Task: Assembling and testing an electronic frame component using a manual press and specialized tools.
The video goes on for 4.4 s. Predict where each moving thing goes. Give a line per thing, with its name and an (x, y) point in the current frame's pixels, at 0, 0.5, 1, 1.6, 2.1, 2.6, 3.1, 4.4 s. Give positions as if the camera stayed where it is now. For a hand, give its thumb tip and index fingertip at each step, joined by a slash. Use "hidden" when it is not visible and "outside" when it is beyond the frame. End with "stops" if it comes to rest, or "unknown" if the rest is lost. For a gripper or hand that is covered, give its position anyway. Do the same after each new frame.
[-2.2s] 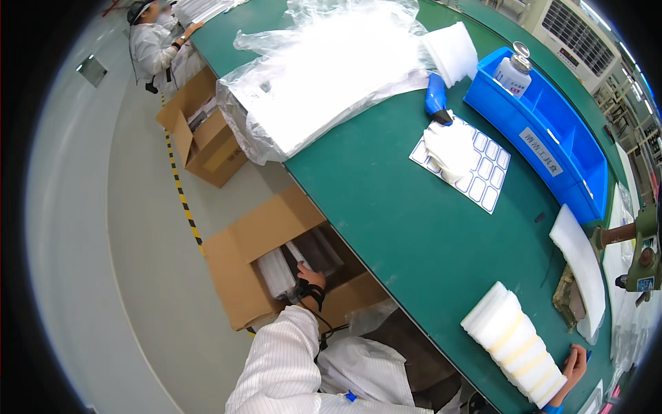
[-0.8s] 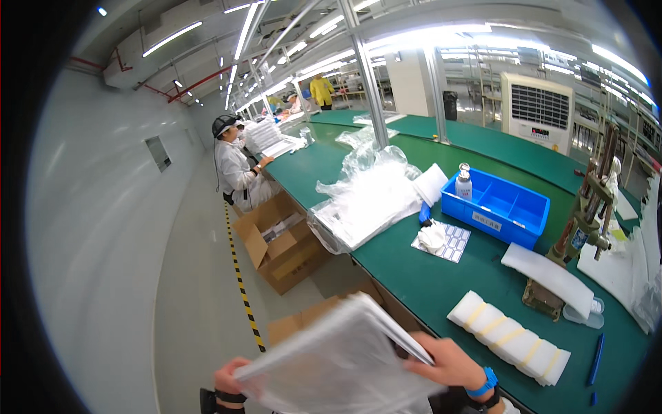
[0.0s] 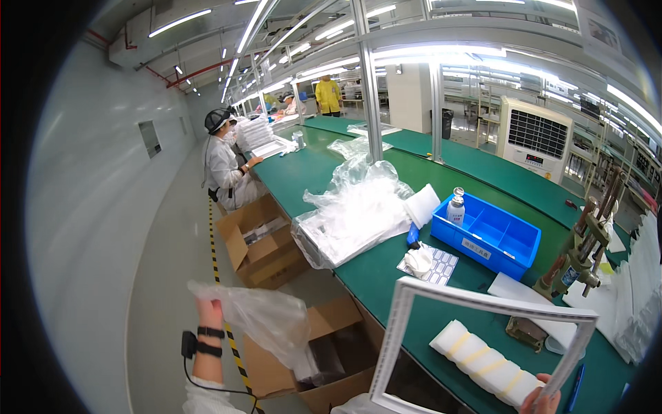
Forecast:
white rectangular plastic frame: (481, 357) (561, 370) (557, 372) (582, 385) (556, 378) (541, 372) outside outside
clear plastic bag: (264, 319) (337, 203) (337, 193) (366, 346) (347, 365) (356, 336) stops
clear plastic bag: (360, 188) (360, 188) (360, 188) (360, 188) (360, 188) (360, 188) (294, 319) (328, 323)
left hand: (209, 286)/(212, 288) (376, 197)/(360, 185) (336, 192)/(333, 186) (349, 359)/(347, 351) (344, 375)/(344, 369) (349, 229)/(343, 210) (312, 360)/(307, 351) (336, 342)/(336, 340)

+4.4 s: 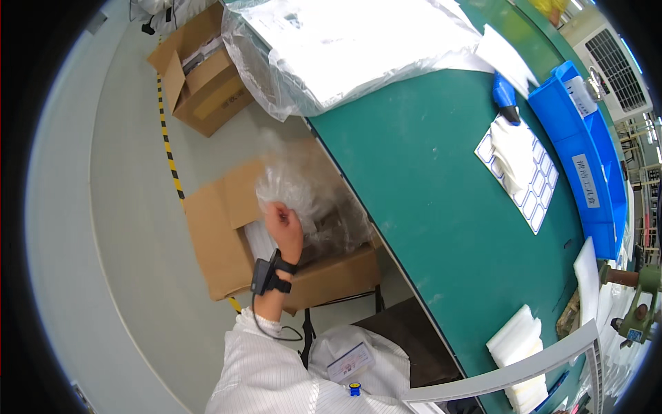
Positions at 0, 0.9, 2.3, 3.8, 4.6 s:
white rectangular plastic frame: (517, 391) (489, 395) (543, 349) (540, 339) (540, 339)
clear plastic bag: (292, 186) (307, 231) hidden hidden hidden
blue pen-shaped tool: (553, 389) (553, 389) (553, 389) (552, 383) outside
left hand: (303, 216)/(304, 214) (325, 233)/(328, 227) (471, 350)/(523, 280) (547, 221)/(552, 202) (541, 195)/(541, 194)
right hand: outside outside (554, 390)/(564, 373) (547, 385)/(551, 386) (557, 412)/(558, 408)

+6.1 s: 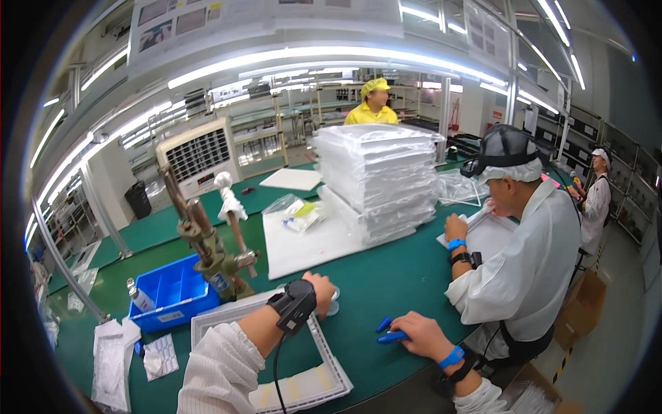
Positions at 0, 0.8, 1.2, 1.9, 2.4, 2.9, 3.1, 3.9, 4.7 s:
blue pen-shaped tool: (397, 336) (421, 316) (426, 298) (396, 268) (395, 267) (327, 291) (295, 302) (308, 311) (302, 312)
small blue cap: (384, 325) (389, 324) (273, 285) (182, 335) (186, 340) (187, 334) stops
small thin silver blade: hidden hidden hidden hidden hidden (275, 320) (246, 323) (238, 328) (238, 333)
left hand: (319, 316)/(320, 302) (388, 330)/(390, 319) (285, 297)/(293, 280) (194, 340)/(188, 329) (193, 339)/(187, 333) (227, 340)/(228, 316) (243, 337)/(242, 311) (235, 335)/(238, 330) (243, 338)/(240, 335)
right hand: (402, 338)/(396, 329) (417, 317)/(414, 308) (407, 303)/(410, 299) (370, 281)/(372, 279) (372, 280)/(374, 278) (280, 313)/(275, 305) (251, 326)/(249, 313) (268, 329)/(269, 320) (265, 335)/(261, 323)

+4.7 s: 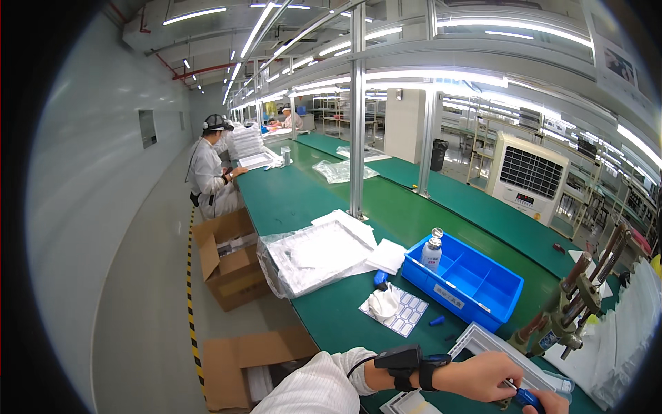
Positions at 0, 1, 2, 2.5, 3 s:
blue pen-shaped tool: (530, 401) outside outside outside outside
left hand: (511, 394)/(508, 387) (404, 382)/(393, 395) (279, 326)/(277, 323) (332, 245)/(313, 222) outside
right hand: (528, 409)/(532, 395) outside outside outside unknown

